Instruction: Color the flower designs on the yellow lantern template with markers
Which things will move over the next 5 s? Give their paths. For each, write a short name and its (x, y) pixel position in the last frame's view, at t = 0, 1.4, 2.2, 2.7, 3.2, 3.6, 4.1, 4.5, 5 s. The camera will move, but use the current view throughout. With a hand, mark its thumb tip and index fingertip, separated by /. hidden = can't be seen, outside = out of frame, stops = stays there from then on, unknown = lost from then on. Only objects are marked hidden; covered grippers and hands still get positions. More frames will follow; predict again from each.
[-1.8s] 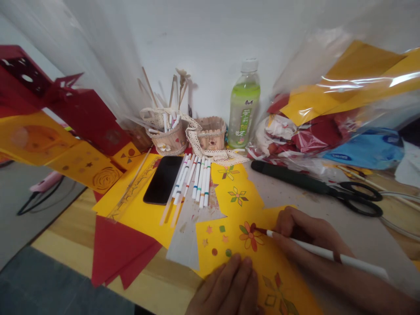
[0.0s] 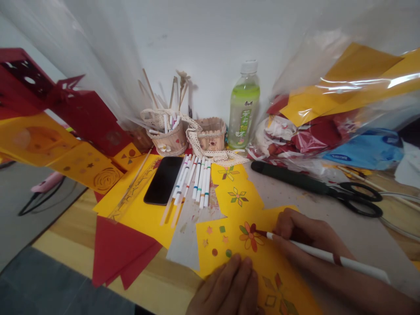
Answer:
white marker with dark red band and tip: (321, 255) (338, 226) (317, 233) (313, 235) (321, 238) (309, 246) (305, 248) stops
left hand: (252, 301)/(256, 274) (254, 310)/(257, 284) (255, 299)/(256, 270) (254, 301)/(255, 270) (253, 296)/(255, 269) (256, 298)/(255, 270) (254, 299)/(253, 269) (251, 296)/(253, 268) (251, 295)/(253, 268)
right hand: (272, 231)/(291, 245) (293, 206)/(302, 218) (279, 219)/(286, 234) (277, 226)/(291, 234) (276, 222)/(296, 232) (273, 236)/(281, 241) (270, 238)/(279, 244) stops

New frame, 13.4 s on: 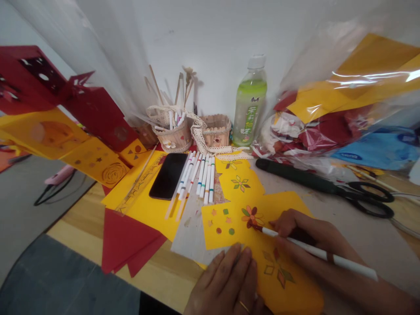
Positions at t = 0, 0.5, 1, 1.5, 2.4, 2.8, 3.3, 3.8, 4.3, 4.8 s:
white marker with dark red band and tip: (314, 251) (314, 251) (314, 253) (314, 250) (310, 252) (317, 249) (378, 223) (335, 260) (341, 274) (339, 283)
left hand: (256, 292)/(256, 263) (258, 294)/(256, 263) (257, 294)/(255, 262) (258, 292)/(256, 262) (257, 293)/(256, 264) (259, 293)/(257, 263) (241, 282)/(247, 258) (241, 292)/(246, 267) stops
right hand: (274, 236)/(285, 245) (275, 236)/(284, 246) (276, 236)/(285, 247) (276, 237)/(286, 247) (273, 237)/(283, 248) (276, 231)/(285, 241) (304, 198)/(314, 208) (275, 250)/(300, 260) (275, 254)/(301, 270) (270, 258)/(295, 275)

